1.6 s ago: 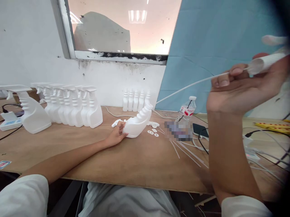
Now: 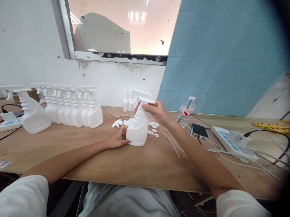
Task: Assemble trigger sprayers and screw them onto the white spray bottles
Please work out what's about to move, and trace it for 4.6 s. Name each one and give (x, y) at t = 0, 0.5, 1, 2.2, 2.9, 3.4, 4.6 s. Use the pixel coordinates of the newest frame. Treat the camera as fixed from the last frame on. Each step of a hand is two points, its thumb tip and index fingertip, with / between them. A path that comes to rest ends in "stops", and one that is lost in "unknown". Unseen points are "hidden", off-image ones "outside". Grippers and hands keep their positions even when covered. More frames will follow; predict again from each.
right hand: (142, 105)/(139, 105) (141, 106)/(138, 106) (142, 107)/(141, 104) (141, 107)/(141, 104) (140, 108)/(139, 106) (143, 107)/(139, 106) (139, 114)/(135, 112)

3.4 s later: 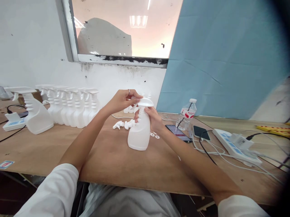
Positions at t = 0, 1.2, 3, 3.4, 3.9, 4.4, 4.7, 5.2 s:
white spray bottle: (139, 134) (140, 135) (46, 121) stops
white trigger sprayer with tube: (145, 103) (145, 102) (31, 95) stops
white trigger sprayer: (118, 125) (118, 125) (118, 125) (118, 125) (120, 126) (133, 139) (139, 144) (139, 144)
small white ring gasket: (150, 134) (150, 134) (150, 134) (150, 134) (149, 135) (149, 135) (148, 135) (140, 141)
left hand: (141, 100)/(142, 100) (122, 127)/(130, 120) unknown
right hand: (144, 109)/(140, 108) (140, 116)/(136, 113) (153, 132)/(152, 134) (151, 134)/(151, 135) (150, 135)/(150, 137) (149, 135)/(149, 137) (148, 135)/(149, 138) (145, 139)/(140, 139)

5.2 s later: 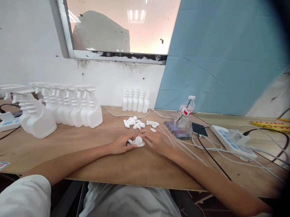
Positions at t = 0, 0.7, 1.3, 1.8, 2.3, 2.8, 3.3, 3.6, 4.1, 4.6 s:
thin white dip tube: hidden hidden hidden hidden hidden hidden hidden hidden (174, 149) (180, 152)
right hand: (144, 136)/(139, 136) (143, 145)/(137, 142) (142, 144)/(137, 142) (140, 147)/(138, 140) (140, 146)/(137, 140) (140, 146)/(138, 142) (139, 146)/(137, 140) (139, 145)/(135, 140) (157, 128)/(154, 122) (164, 131)/(159, 128)

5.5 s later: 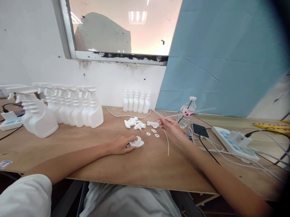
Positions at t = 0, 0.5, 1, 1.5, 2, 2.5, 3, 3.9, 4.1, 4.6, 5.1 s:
white spray bottle: (126, 101) (126, 101) (126, 101) (126, 101) (126, 101) (126, 101) (125, 106) (125, 115) (126, 118) (130, 122) (139, 130)
white trigger sprayer: (137, 143) (138, 144) (138, 145) (138, 144) (138, 143) (147, 133) (152, 130) (215, 103) (209, 106) (196, 105) (220, 94)
thin white dip tube: (174, 116) (157, 129) (159, 129) (155, 123) (144, 122) (151, 117) (157, 116) (178, 106) (174, 106) (167, 109) (187, 115)
left hand: (135, 148)/(137, 140) (136, 149)/(141, 140) (136, 150)/(142, 141) (136, 149)/(141, 141) (136, 148)/(137, 141) (139, 114)/(140, 113) unknown
right hand: (162, 119)/(158, 120) (142, 138)/(141, 139) (142, 138)/(141, 141) (139, 139)/(142, 141) (144, 139)/(141, 133) (154, 134)/(145, 128) (154, 131)/(150, 125) (215, 105)/(206, 103) (214, 107)/(207, 105) (199, 106)/(191, 106) (211, 99)/(214, 96)

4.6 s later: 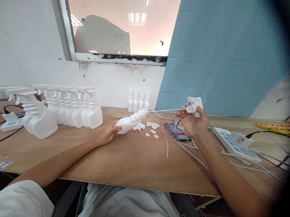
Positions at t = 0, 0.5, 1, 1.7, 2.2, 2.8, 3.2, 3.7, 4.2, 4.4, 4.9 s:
white spray bottle: (128, 123) (137, 131) (139, 130) (142, 131) (140, 133) (142, 133) stops
white trigger sprayer: (195, 105) (218, 95) (166, 110) (164, 107) (147, 103) (149, 102) stops
thin white dip tube: (165, 110) (184, 116) hidden hidden hidden hidden hidden hidden hidden hidden hidden
left hand: (118, 130)/(122, 129) (120, 135)/(128, 136) (126, 137)/(132, 136) (130, 141)/(136, 140) (132, 145)/(135, 144) (132, 146)/(137, 144) (132, 147)/(137, 144) (132, 147)/(138, 144) (132, 148)/(138, 144) (132, 147)/(139, 144) (133, 119)/(135, 109)
right hand: (198, 107)/(189, 106) (208, 100)/(211, 97) (163, 118)/(161, 109) (167, 113)/(156, 110) (148, 109)/(143, 110) (147, 108)/(143, 114) (147, 107)/(144, 113) (147, 107)/(144, 113) (146, 107)/(145, 112) (147, 107)/(144, 112) (148, 107)/(145, 109)

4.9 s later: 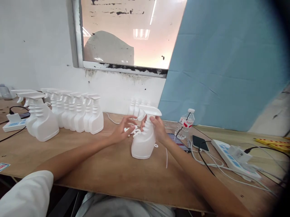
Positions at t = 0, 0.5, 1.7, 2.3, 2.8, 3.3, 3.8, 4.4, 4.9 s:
white spray bottle: (143, 143) (136, 141) (136, 141) (136, 141) (135, 142) (136, 142) (136, 146) (61, 126) (58, 124)
white trigger sprayer: (150, 112) (144, 108) (142, 111) (142, 112) (142, 111) (140, 111) (140, 113) (52, 100) (48, 99)
left hand: (135, 127)/(136, 117) (143, 105)/(145, 104) (142, 109)/(140, 111) (142, 109)/(140, 111) (138, 110)/(136, 109) (135, 110)/(137, 106) (129, 151)/(130, 143) (58, 134)/(51, 133) (59, 127)/(49, 121)
right hand: (150, 117)/(147, 119) (144, 115)/(138, 114) (140, 117)/(138, 113) (141, 117)/(138, 116) (139, 118)/(137, 118) (135, 122)/(135, 122) (133, 122)/(130, 121) (139, 145)/(134, 131) (150, 141)/(146, 135)

